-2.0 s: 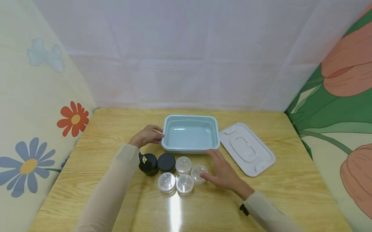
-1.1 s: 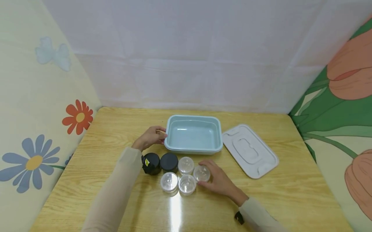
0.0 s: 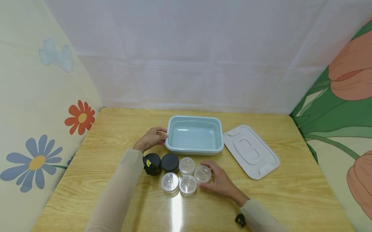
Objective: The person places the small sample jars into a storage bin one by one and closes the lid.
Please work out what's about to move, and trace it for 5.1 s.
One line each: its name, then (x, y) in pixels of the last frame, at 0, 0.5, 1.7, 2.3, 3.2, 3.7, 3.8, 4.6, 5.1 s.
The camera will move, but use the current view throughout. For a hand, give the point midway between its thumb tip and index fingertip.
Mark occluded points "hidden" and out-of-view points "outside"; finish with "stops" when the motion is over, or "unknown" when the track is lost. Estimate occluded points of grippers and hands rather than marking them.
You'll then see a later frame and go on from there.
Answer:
small clear plastic jar: (203, 175) (206, 170) (209, 159) (208, 147) (205, 133) (200, 131) (198, 131) (184, 125) (179, 126)
right hand: (194, 174) (197, 169) (200, 158) (199, 146) (196, 133) (191, 131) (189, 130) (175, 125) (172, 126)

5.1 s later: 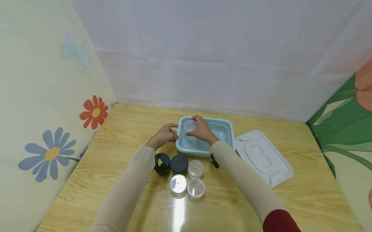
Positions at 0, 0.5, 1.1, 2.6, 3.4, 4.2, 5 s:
right hand: (182, 127) (180, 129) (182, 129) (188, 141) (188, 156) (188, 166) (190, 169)

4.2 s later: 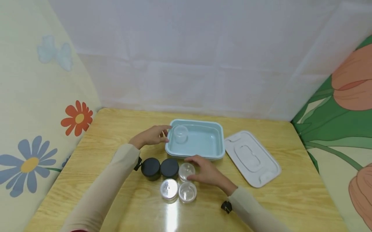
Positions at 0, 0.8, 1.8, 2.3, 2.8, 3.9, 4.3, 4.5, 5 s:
small clear plastic jar: (187, 172) (191, 173) (195, 172) (197, 169) (199, 163) (196, 142) (193, 140) (191, 140) (187, 141)
small black jar: (151, 169) (156, 170) (159, 170) stops
right hand: (180, 170) (181, 172) (186, 174) (187, 169) (189, 162) (186, 141) (183, 138) (180, 138) (176, 141)

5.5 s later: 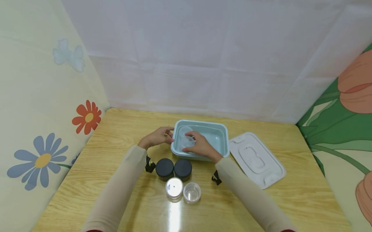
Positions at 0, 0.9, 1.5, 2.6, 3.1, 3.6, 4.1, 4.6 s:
right hand: (177, 142) (176, 143) (178, 143) (180, 143) (181, 151) (181, 160) (182, 165) (180, 168)

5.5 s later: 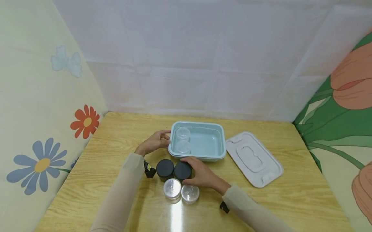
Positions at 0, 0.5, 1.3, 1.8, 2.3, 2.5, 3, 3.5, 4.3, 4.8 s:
small black jar: (183, 171) (184, 171) (187, 168) (190, 163) (191, 158) (191, 157) (195, 146) (200, 138) (197, 132) (196, 133)
right hand: (175, 171) (175, 171) (178, 166) (181, 160) (184, 155) (183, 153) (188, 142) (192, 134) (189, 129) (189, 130)

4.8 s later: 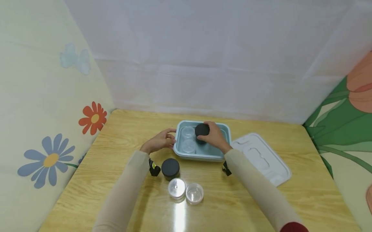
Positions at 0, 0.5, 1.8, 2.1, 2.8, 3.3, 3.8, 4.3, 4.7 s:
right hand: (194, 129) (195, 130) (198, 131) (198, 135) (195, 152) (193, 168) (189, 180) (187, 188) (185, 192)

